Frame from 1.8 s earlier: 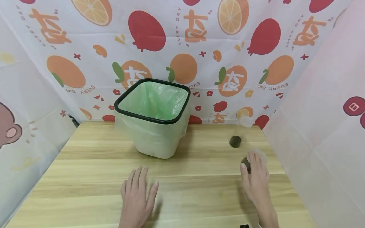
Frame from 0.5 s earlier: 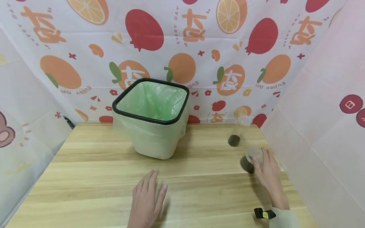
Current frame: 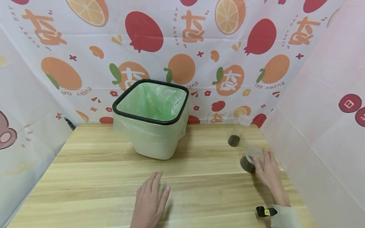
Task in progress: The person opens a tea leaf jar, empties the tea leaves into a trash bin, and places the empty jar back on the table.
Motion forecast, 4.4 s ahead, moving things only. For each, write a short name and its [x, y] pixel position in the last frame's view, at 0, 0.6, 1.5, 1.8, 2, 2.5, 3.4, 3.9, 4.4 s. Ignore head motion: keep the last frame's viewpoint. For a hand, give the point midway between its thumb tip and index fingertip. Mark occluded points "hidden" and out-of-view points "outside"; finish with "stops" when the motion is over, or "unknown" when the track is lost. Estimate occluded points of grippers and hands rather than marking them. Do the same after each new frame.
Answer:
clear plastic tea jar: [250, 161] [250, 161] [250, 162] [249, 162] [248, 160] [246, 155] [233, 153] [222, 152] [210, 152]
clear plastic jar lid: [255, 155] [255, 155] [254, 156] [254, 156] [254, 154] [254, 150] [241, 147] [232, 147] [221, 146]
left hand: [155, 181] [156, 183] [155, 184] [154, 184] [154, 184] [154, 184] [147, 181] [146, 178] [149, 172]
right hand: [251, 154] [250, 155] [245, 154] [244, 154] [245, 152] [243, 149] [229, 146] [219, 144] [208, 144]

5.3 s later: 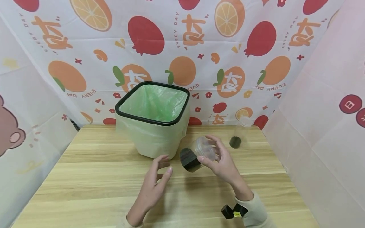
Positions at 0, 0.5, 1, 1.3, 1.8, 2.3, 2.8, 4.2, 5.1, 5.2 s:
clear plastic tea jar: [196, 156] [188, 160] [184, 163] [183, 164] [183, 166] [182, 169] [180, 169] [179, 172] stops
clear plastic jar lid: [206, 149] [199, 153] [196, 156] [195, 157] [195, 160] [195, 162] [194, 163] [192, 171] stops
right hand: [193, 147] [187, 150] [183, 154] [181, 156] [180, 158] [180, 160] [178, 160] [176, 171] [175, 173] [178, 166]

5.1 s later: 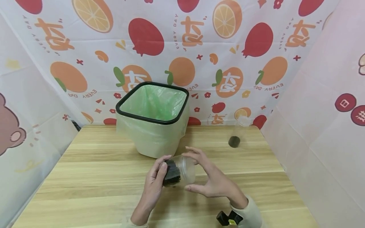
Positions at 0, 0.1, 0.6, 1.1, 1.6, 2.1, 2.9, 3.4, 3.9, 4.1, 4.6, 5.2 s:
clear plastic tea jar: [176, 172] [176, 170] [178, 172] [178, 172] [176, 170] [177, 171] [173, 175] [173, 173] [173, 175] [174, 176] [169, 175] [166, 175]
clear plastic jar lid: [188, 170] [189, 168] [192, 170] [192, 171] [188, 167] [189, 170] [192, 173] [202, 168] [215, 161] [220, 158] [230, 158] [239, 162]
left hand: [158, 161] [158, 161] [161, 163] [161, 163] [158, 162] [159, 162] [154, 165] [154, 166] [153, 171] [153, 174] stops
right hand: [175, 170] [177, 163] [181, 153] [176, 160] [173, 164] [177, 169] [181, 175] [190, 168] [201, 160] [206, 157] [217, 157] [227, 160]

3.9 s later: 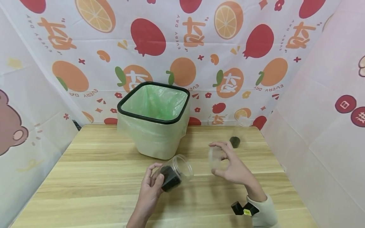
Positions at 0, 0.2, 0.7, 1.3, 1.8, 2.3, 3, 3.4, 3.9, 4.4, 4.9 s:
clear plastic tea jar: [173, 174] [175, 175] [170, 175] [166, 174] [164, 173] [163, 173] [157, 171] [151, 166] [143, 159] [138, 149] [129, 135]
clear plastic jar lid: [216, 160] [220, 158] [230, 157] [239, 161] [240, 165] stops
left hand: [153, 170] [154, 174] [158, 173] [157, 173] [154, 173] [153, 174] [147, 172] [140, 166] [132, 160] [120, 154] [109, 141]
right hand: [201, 160] [207, 157] [218, 157] [228, 161] [230, 165] [230, 165] [231, 158] [229, 155] [222, 157] [219, 159] [217, 161]

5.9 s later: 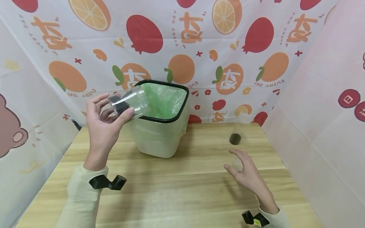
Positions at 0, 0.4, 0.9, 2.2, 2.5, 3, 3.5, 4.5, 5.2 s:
clear plastic tea jar: [129, 103] [132, 103] [138, 103] [141, 101] [142, 101] [144, 101] [147, 101] [147, 101] [151, 103]
left hand: [109, 102] [113, 98] [120, 95] [130, 92] [131, 91] [134, 91] [137, 91] [142, 92] [102, 114]
right hand: [218, 159] [218, 158] [218, 158] [198, 132] [189, 124] [176, 116] [156, 109] [141, 104] [140, 105]

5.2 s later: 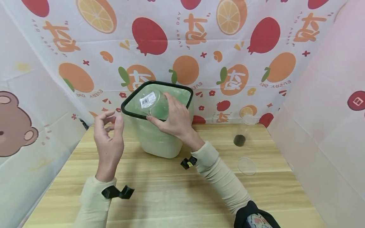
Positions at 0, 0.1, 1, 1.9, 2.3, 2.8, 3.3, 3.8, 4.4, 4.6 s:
clear plastic tea jar: [155, 104] [155, 105] [169, 103] [168, 102] [166, 104] [164, 103] [168, 98] [172, 104] [170, 124] [171, 130]
left hand: [107, 114] [106, 122] [100, 154] [97, 157] [96, 158] [94, 157] [96, 151] [108, 141] [128, 133] [134, 132]
right hand: [144, 105] [145, 105] [157, 104] [157, 107] [156, 109] [155, 108] [158, 100] [163, 103] [163, 122] [162, 130]

